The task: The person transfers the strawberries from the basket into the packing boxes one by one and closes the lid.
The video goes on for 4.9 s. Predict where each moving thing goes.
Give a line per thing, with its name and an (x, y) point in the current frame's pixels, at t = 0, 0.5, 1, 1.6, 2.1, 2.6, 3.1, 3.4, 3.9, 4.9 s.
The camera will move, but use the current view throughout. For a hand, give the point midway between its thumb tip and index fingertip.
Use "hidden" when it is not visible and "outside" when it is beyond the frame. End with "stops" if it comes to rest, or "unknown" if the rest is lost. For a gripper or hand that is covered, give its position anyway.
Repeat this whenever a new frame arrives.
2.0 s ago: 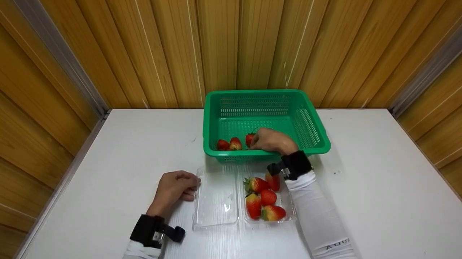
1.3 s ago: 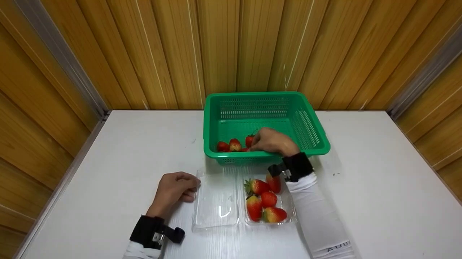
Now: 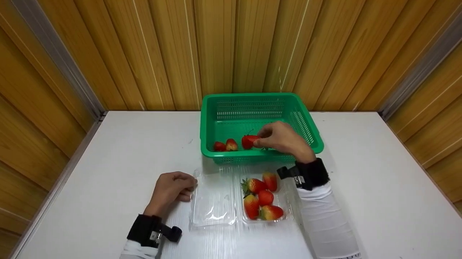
elongated red strawberry: (253, 140) (256, 139) (256, 139) (256, 150) (260, 159) (256, 166) (253, 171) (252, 172) (252, 174) (250, 176)
right hand: (260, 145) (263, 143) (262, 143) (264, 155) (267, 166) (262, 171) (258, 176) (259, 177) (261, 179) (261, 181)

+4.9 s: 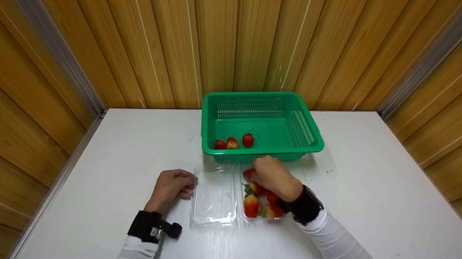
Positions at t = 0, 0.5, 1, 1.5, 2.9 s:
right hand: (262, 179) (262, 179) (258, 178) (262, 166) (259, 135)

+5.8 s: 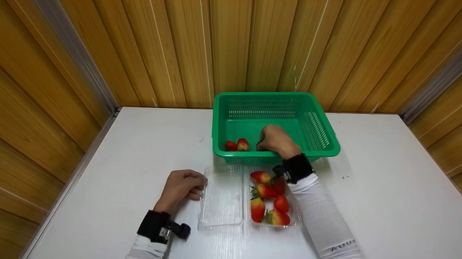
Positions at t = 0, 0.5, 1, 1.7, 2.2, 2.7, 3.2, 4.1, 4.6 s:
red strawberry with thin stem: (260, 145) (260, 145) (263, 143) (271, 142) (276, 141) (277, 144) (279, 155) (280, 178) (279, 187)
right hand: (265, 151) (269, 149) (273, 146) (277, 144) (279, 141) (279, 146) (281, 159) (281, 183) (280, 192)

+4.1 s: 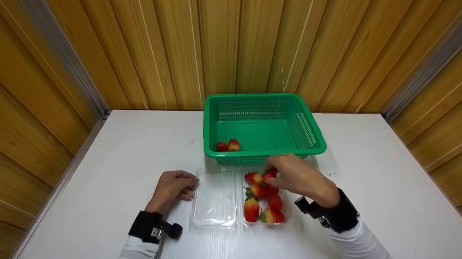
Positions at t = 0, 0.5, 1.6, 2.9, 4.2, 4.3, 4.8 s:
red strawberry with thin stem: (269, 176) (268, 185) (263, 197) stops
right hand: (270, 181) (269, 190) (266, 202) (266, 200) (256, 176) (255, 174) (251, 161)

